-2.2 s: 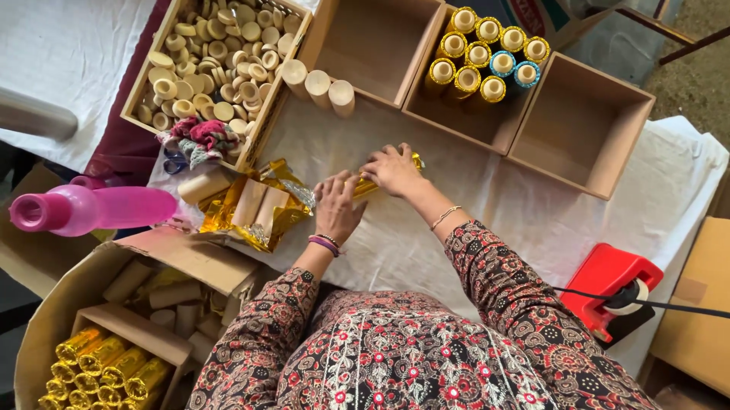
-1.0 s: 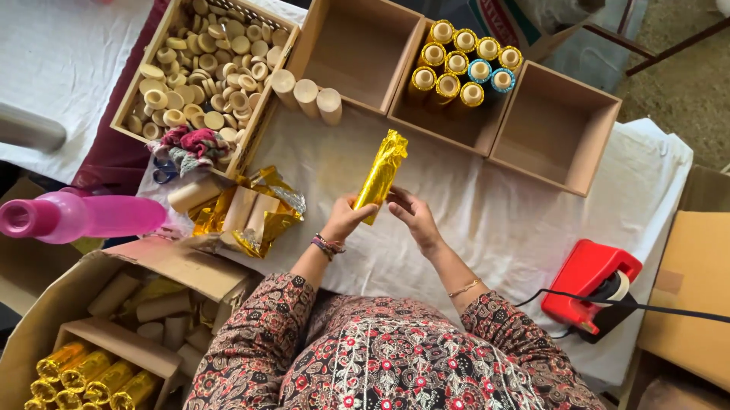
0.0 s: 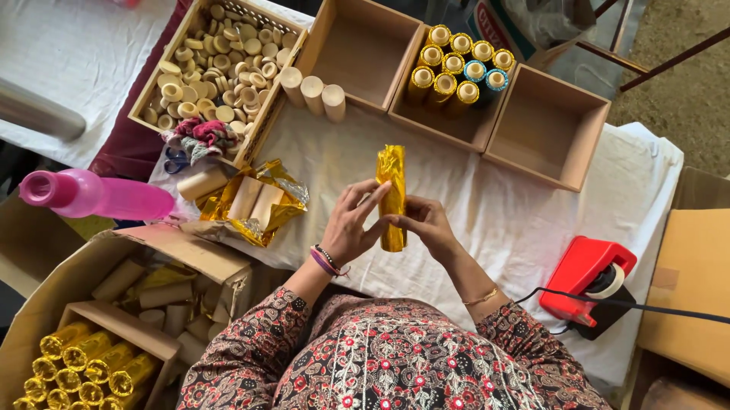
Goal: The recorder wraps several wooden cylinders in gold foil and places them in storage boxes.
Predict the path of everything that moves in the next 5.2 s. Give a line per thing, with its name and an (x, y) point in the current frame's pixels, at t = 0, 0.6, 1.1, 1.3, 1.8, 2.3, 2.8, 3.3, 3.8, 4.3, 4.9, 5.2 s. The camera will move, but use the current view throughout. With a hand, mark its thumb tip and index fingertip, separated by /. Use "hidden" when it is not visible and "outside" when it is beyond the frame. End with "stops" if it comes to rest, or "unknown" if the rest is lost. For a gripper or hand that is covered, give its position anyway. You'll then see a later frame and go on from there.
gold foil-wrapped wooden cylinder: (392, 199) (390, 224) (393, 224) (389, 223) (399, 227) (400, 227) (414, 220) (415, 224) (418, 230) (394, 221) (395, 202) (397, 195)
left hand: (391, 218)/(388, 182) (383, 210)/(381, 205) (383, 215)/(384, 206) (368, 203)/(372, 170) (389, 216)/(390, 212) (385, 218)/(391, 210) (390, 220)/(406, 205) (396, 211)/(407, 208) (406, 226)/(412, 215) (376, 212)/(388, 203) (238, 113)/(227, 106) (247, 111)/(245, 107)
right hand: (393, 219)/(388, 207) (389, 237)/(386, 215) (392, 240)/(391, 212) (393, 240)/(391, 208) (397, 240)/(397, 210) (392, 247)/(398, 215) (405, 237)/(413, 203) (409, 241)/(415, 208) (417, 243)/(422, 215) (389, 235)/(396, 203) (388, 219)/(396, 187) (391, 209)/(402, 180)

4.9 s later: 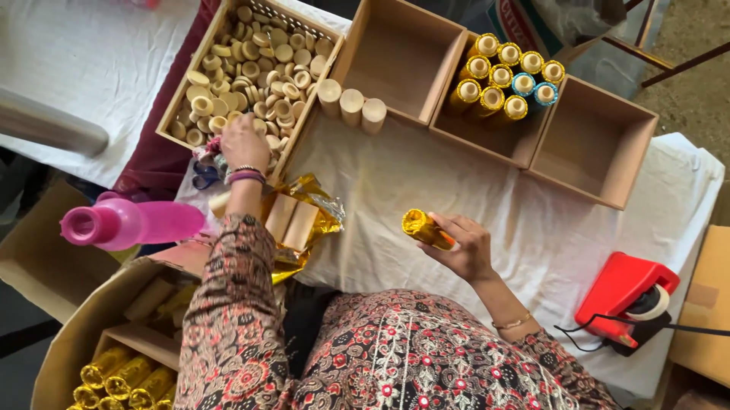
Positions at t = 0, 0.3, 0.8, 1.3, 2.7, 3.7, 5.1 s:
gold foil-wrapped wooden cylinder: (428, 229) (429, 218) (432, 218) (439, 233) (463, 211) (533, 142) (527, 128)
small round wooden cap: hidden (267, 118) (418, 205) (428, 224) (464, 204) (544, 137) (537, 122)
left hand: (261, 127)/(251, 119) (271, 125)/(268, 120) (407, 218)/(413, 191) (416, 231)/(422, 215) (424, 228)/(423, 194) (393, 239)/(394, 218) (385, 155)/(378, 132)
right hand: (420, 245)/(429, 214) (423, 235)/(435, 206) (417, 233)/(431, 201) (422, 241)/(439, 210) (437, 222)/(459, 199) (509, 143)/(539, 143) (426, 249)/(428, 239)

